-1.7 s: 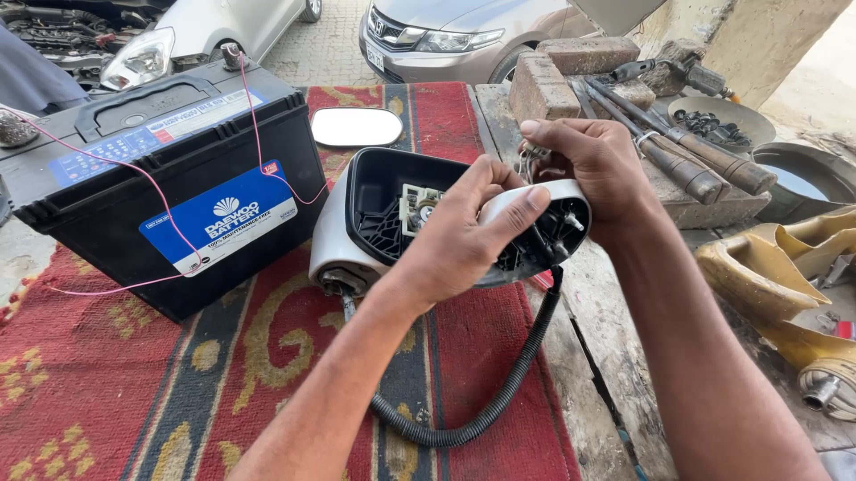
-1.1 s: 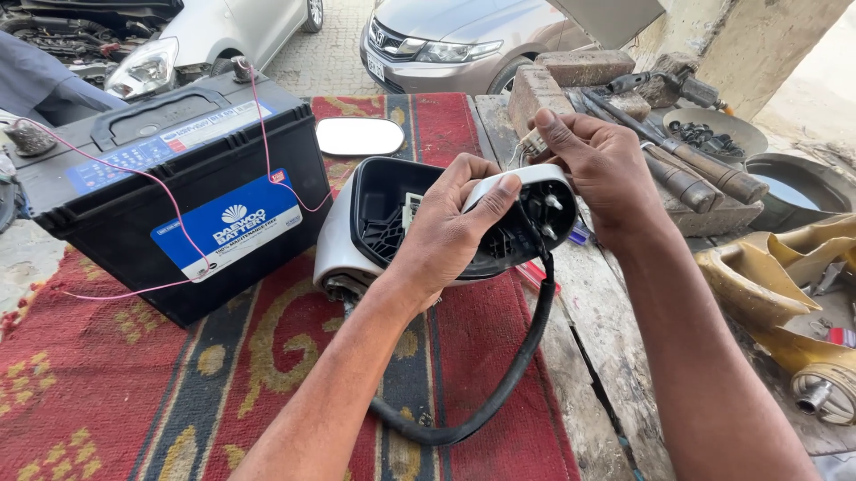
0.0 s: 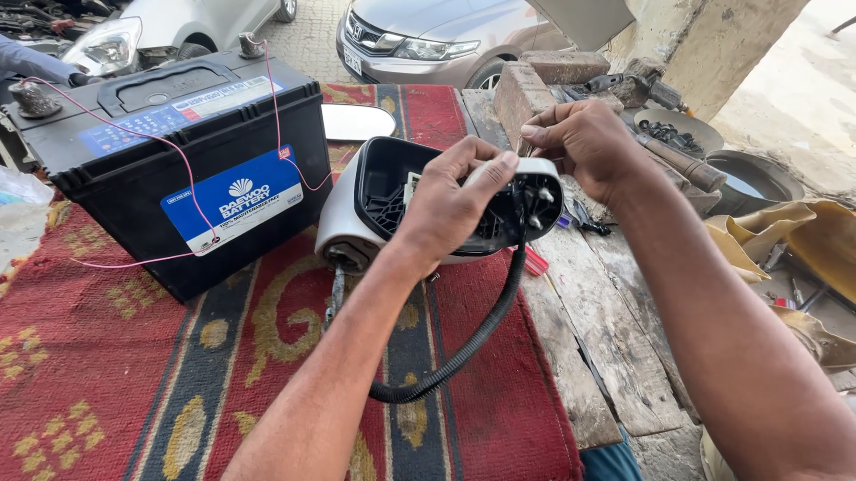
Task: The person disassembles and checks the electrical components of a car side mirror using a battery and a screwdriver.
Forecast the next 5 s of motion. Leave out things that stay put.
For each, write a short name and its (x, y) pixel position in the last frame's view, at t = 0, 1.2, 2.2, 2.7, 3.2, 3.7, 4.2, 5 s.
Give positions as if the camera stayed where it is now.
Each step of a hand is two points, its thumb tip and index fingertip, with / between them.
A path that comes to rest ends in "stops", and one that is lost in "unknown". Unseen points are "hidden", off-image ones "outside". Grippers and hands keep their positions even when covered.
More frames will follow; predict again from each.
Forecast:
white and black mirror mounting base: (515, 204) (520, 206) (527, 231) (516, 236) (506, 230) (507, 220) (508, 216) (507, 204)
black corrugated wiring harness with connector: (484, 334) (479, 325) (443, 295) (468, 265) (478, 260) (489, 255) (485, 252) (468, 246)
left hand: (518, 161)/(517, 167) (510, 163)/(507, 179) (535, 202)/(528, 198) (522, 199)/(524, 197) (508, 168)/(500, 183) (477, 125)/(491, 154) (488, 171)/(484, 158) (503, 198)/(498, 155)
right hand: (524, 130)/(528, 128) (503, 144)/(502, 150) (496, 162)/(503, 143) (563, 135)/(571, 127) (524, 198)/(495, 172) (522, 200)/(518, 176) (508, 197)/(512, 175) (545, 149)/(542, 184)

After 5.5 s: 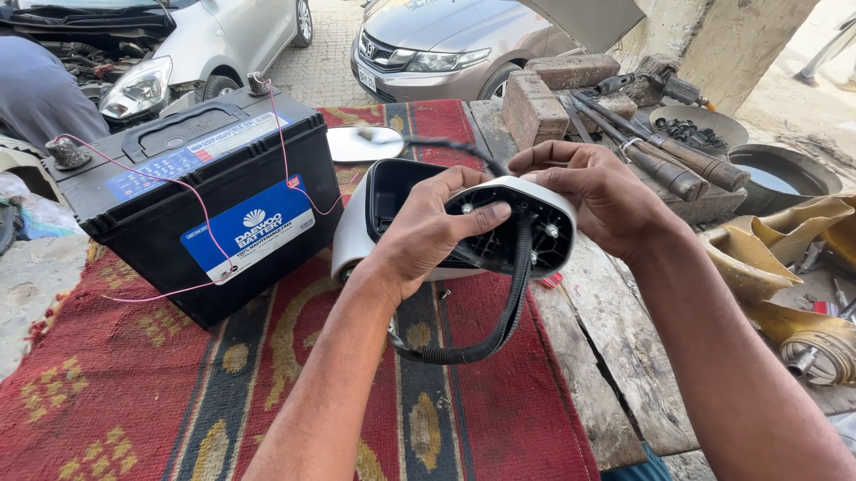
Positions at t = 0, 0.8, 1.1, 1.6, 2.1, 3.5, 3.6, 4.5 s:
white and black mirror mounting base: (512, 227) (473, 185) (445, 165) (467, 170) (469, 174) (475, 189) (471, 190) (466, 224)
black corrugated wiring harness with connector: (508, 321) (494, 299) (543, 291) (512, 344) (513, 353) (532, 344) (532, 348) (542, 342)
left hand: (508, 211)/(500, 189) (458, 172)/(444, 161) (430, 159)/(413, 150) (449, 162)/(435, 148) (475, 134)/(455, 147) (455, 142)/(443, 156) (451, 138)/(473, 153) (493, 173)/(501, 186)
right hand: (528, 183)/(517, 169) (471, 225)/(505, 218) (536, 227)/(511, 188) (467, 196)/(482, 177) (476, 205)/(479, 189) (600, 179)/(599, 165) (580, 198)/(580, 181) (519, 225)/(515, 210)

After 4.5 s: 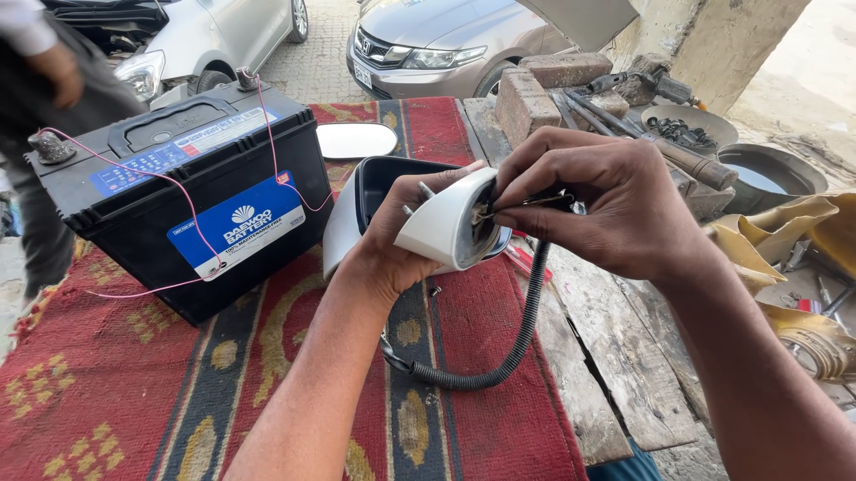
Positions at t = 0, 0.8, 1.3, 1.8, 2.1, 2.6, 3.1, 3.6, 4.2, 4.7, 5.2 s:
white and black mirror mounting base: (451, 222) (487, 175) (490, 185) (517, 178) (514, 179) (541, 210) (531, 211) (517, 232) (507, 248) (488, 295) (483, 270)
black corrugated wiring harness with connector: (522, 341) (523, 368) (524, 365) (507, 357) (503, 357) (459, 347) (462, 343) (470, 343) (478, 320) (489, 280) (485, 234)
left hand: (478, 171)/(486, 184) (500, 161)/(494, 161) (485, 159)/(494, 173) (492, 157)/(506, 171) (493, 169)/(503, 163) (506, 193)/(518, 212) (505, 173)/(503, 184) (518, 163)/(515, 159) (584, 120)/(557, 150) (564, 217)/(552, 213) (519, 303)/(454, 217)
right hand: (500, 224)/(496, 209) (473, 215)/(502, 199) (501, 194)/(490, 174) (520, 127)/(543, 118) (499, 134)/(519, 124) (568, 83)/(570, 100) (521, 185)/(513, 181) (505, 201)/(507, 191) (502, 219)/(503, 217) (484, 272)/(479, 253) (480, 247)/(475, 223)

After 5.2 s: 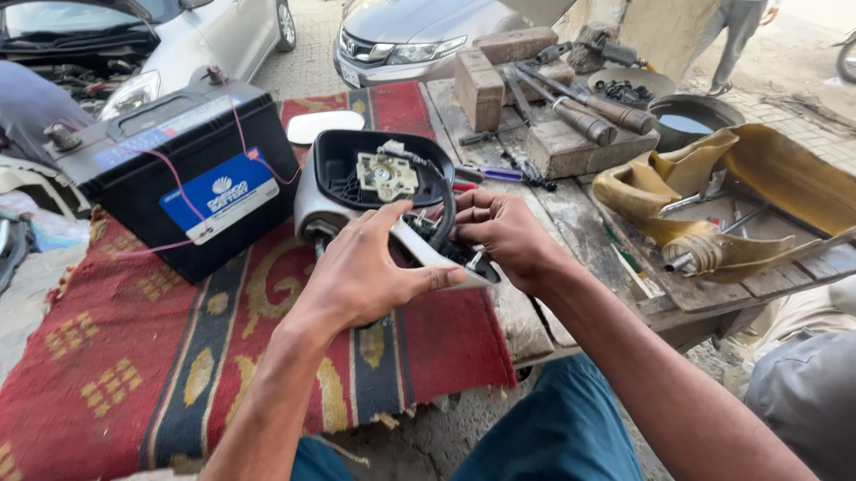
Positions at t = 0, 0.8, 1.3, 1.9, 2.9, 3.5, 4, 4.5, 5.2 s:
white side mirror housing: (374, 184) (374, 184) (374, 184) (374, 184) (371, 154) (373, 156) (369, 156) (376, 158) (361, 160)
white and black mirror mounting base: (441, 254) (421, 261) (354, 279) (373, 266) (399, 242) (404, 219) (399, 221) (394, 226) (387, 187)
black corrugated wiring harness with connector: (445, 220) (442, 217) (452, 223) (449, 300) (480, 335) (485, 323) (482, 328) (478, 329) (489, 287)
left hand: (465, 280)/(410, 206) (407, 236)/(404, 206) (360, 271)/(363, 214) (378, 245)/(398, 184) (351, 150)/(332, 182) (347, 163)/(349, 194) (344, 161)/(343, 196) (347, 165)/(343, 197) (332, 161)/(355, 191)
right hand: (441, 233)/(436, 211) (459, 172)/(458, 180) (521, 165)/(510, 182) (382, 257)/(381, 243) (415, 237)/(426, 217) (417, 206)/(418, 183) (410, 209)/(413, 191) (406, 209)/(398, 182) (383, 164)/(375, 164)

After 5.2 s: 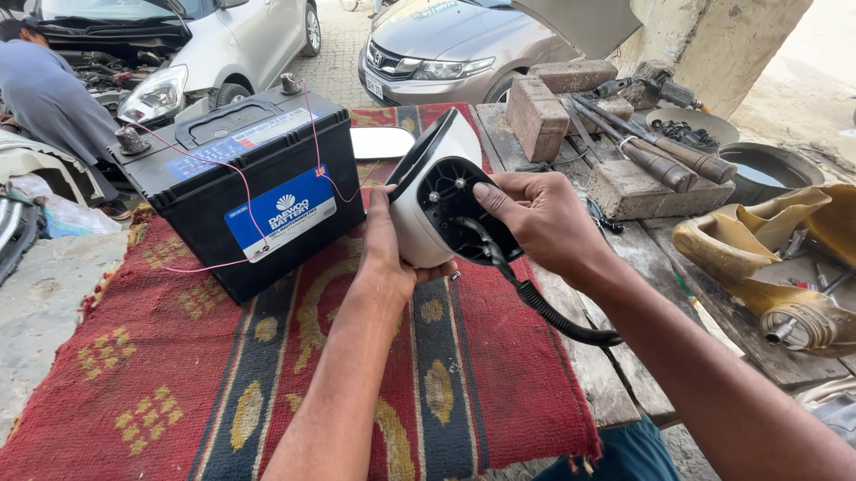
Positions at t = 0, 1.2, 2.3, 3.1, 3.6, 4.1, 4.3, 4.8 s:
white side mirror housing: (428, 180) (414, 183) (408, 175) stops
white and black mirror mounting base: (468, 214) (452, 197) (459, 206) (459, 203) (441, 195) (432, 189) (436, 186) (445, 182)
black corrugated wiring harness with connector: (575, 330) (557, 308) (565, 319) (569, 315) (568, 319) (561, 333) stops
left hand: (404, 180)/(416, 211) (388, 183)/(405, 209) (383, 189)/(401, 213) (360, 187)/(416, 206) (372, 188)/(422, 205) (370, 187)/(422, 205) (386, 183)/(405, 207) (388, 184)/(414, 203)
right hand: (469, 190)/(457, 188) (464, 151)/(457, 196) (473, 223)/(475, 232) (463, 177)/(453, 161) (436, 208)/(438, 202) (435, 213)/(439, 204) (429, 208)/(431, 206) (426, 203)/(423, 204)

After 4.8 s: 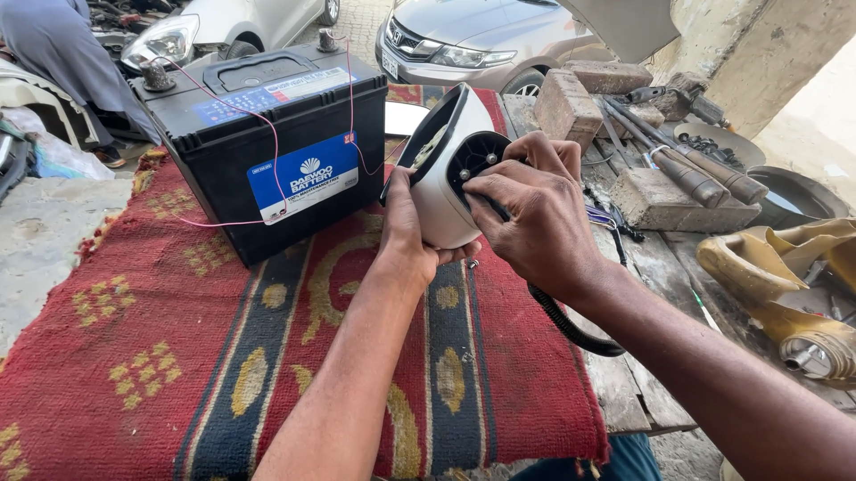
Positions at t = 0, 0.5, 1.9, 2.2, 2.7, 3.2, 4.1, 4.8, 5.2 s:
black corrugated wiring harness with connector: (583, 341) (576, 341) (564, 343) (560, 342) (554, 344) (555, 342) (565, 343) (569, 340) (560, 344)
left hand: (421, 166)/(441, 189) (423, 167)/(439, 191) (412, 169)/(428, 192) stops
right hand: (465, 190)/(463, 191) (472, 188)/(471, 191) (466, 196)/(463, 194) (465, 196)/(472, 194) (455, 195)/(474, 201) (457, 195)/(473, 197) (468, 207)/(475, 199) (468, 203)/(481, 202) (464, 202)/(480, 204)

